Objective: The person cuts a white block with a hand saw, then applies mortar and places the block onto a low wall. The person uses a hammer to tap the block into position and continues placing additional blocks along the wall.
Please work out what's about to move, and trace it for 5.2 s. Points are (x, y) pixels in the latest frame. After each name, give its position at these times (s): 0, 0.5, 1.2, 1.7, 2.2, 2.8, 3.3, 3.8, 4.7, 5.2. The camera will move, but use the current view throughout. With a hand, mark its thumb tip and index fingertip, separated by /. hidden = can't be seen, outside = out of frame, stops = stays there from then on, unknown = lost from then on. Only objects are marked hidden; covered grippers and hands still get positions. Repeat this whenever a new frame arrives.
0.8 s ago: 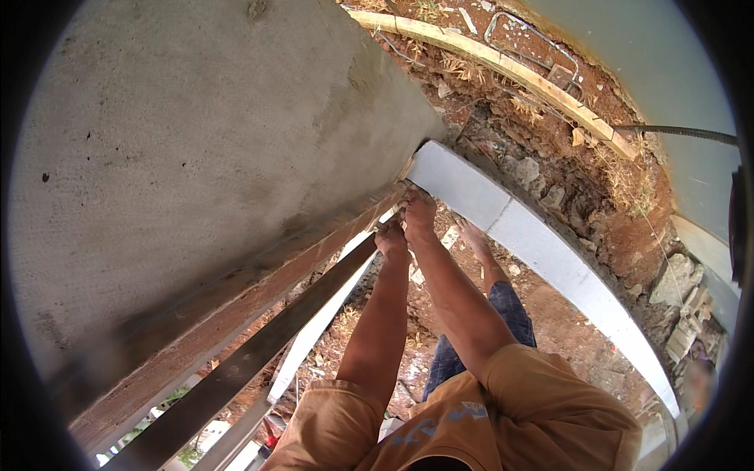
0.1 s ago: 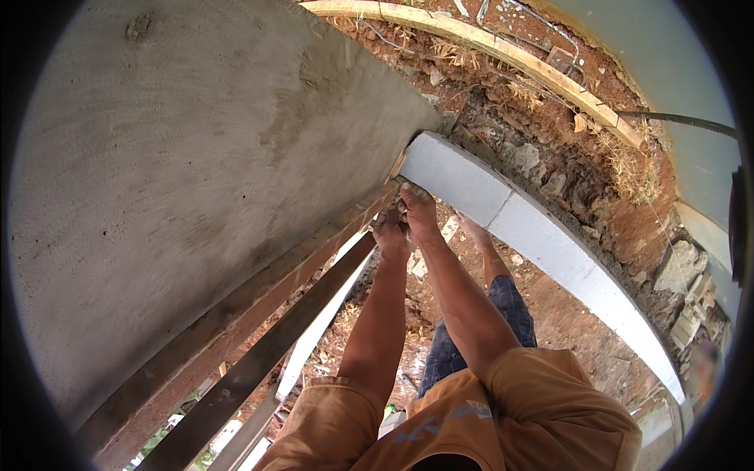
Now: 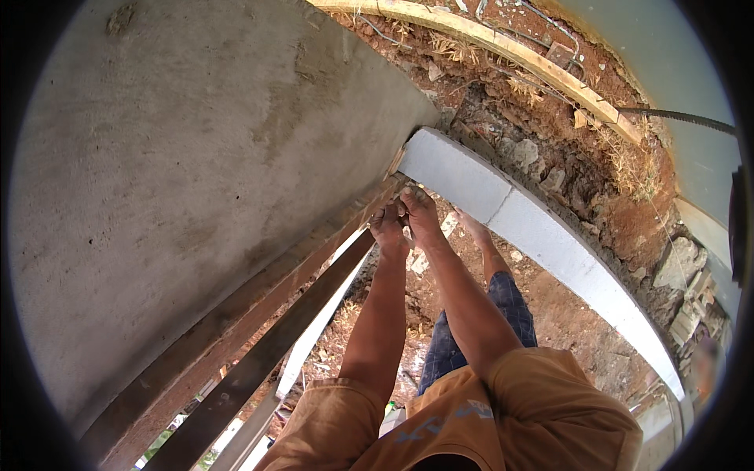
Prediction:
thin white string line: (401, 210) (405, 211) (410, 205) (405, 214) (401, 216) (451, 205) (507, 156) (514, 276) (441, 333) (441, 297)
left hand: (392, 200)/(395, 198) (390, 210)/(399, 203) (405, 194)/(406, 192) (394, 201)/(396, 203) (385, 217)/(388, 210) (426, 175)/(432, 173) (428, 184)/(441, 181) (512, 275)/(534, 242) (433, 344)/(420, 291) (423, 322)/(433, 298)
right hand: (403, 186)/(401, 195) (403, 202)/(403, 199) (414, 185)/(409, 190) (450, 208)/(449, 192) (450, 191)/(451, 185) (468, 207)/(466, 192) (539, 156)/(535, 155) (523, 305)/(504, 297) (451, 348)/(447, 322) (462, 299)/(460, 279)

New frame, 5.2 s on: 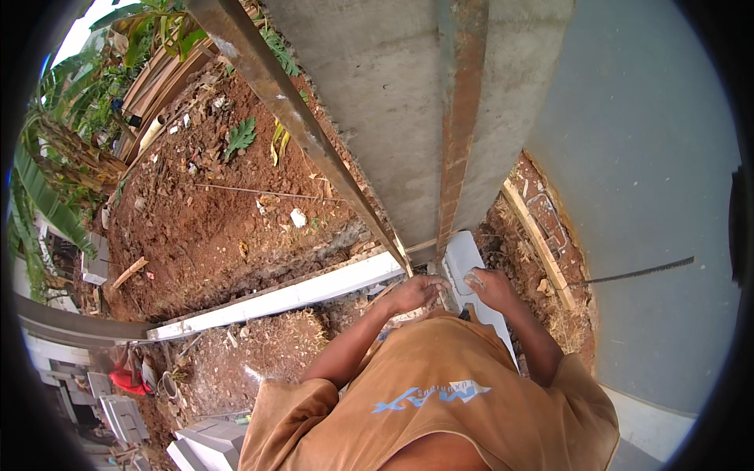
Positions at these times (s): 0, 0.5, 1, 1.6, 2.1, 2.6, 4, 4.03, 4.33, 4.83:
thin white string line: (457, 283) (469, 247) (471, 230) (444, 240) (429, 264) (430, 252) (432, 283) (434, 284) (455, 244) (465, 230)
left hand: (439, 292)/(449, 286) (422, 263)/(413, 242) (421, 253)/(411, 235) (419, 259)/(416, 261) (402, 283)/(398, 285) (397, 288)/(394, 292) (437, 304)/(434, 310) (442, 303)/(439, 309) (437, 252)/(427, 242) (446, 238)/(436, 233)
right hand: (469, 284)/(471, 277) (512, 233)/(510, 227) (512, 216)/(511, 208) (462, 225)/(461, 220) (456, 249)/(459, 243) (442, 251)/(455, 239) (434, 269)/(441, 267) (435, 269)/(441, 267) (471, 248)/(468, 249) (497, 225)/(492, 222)

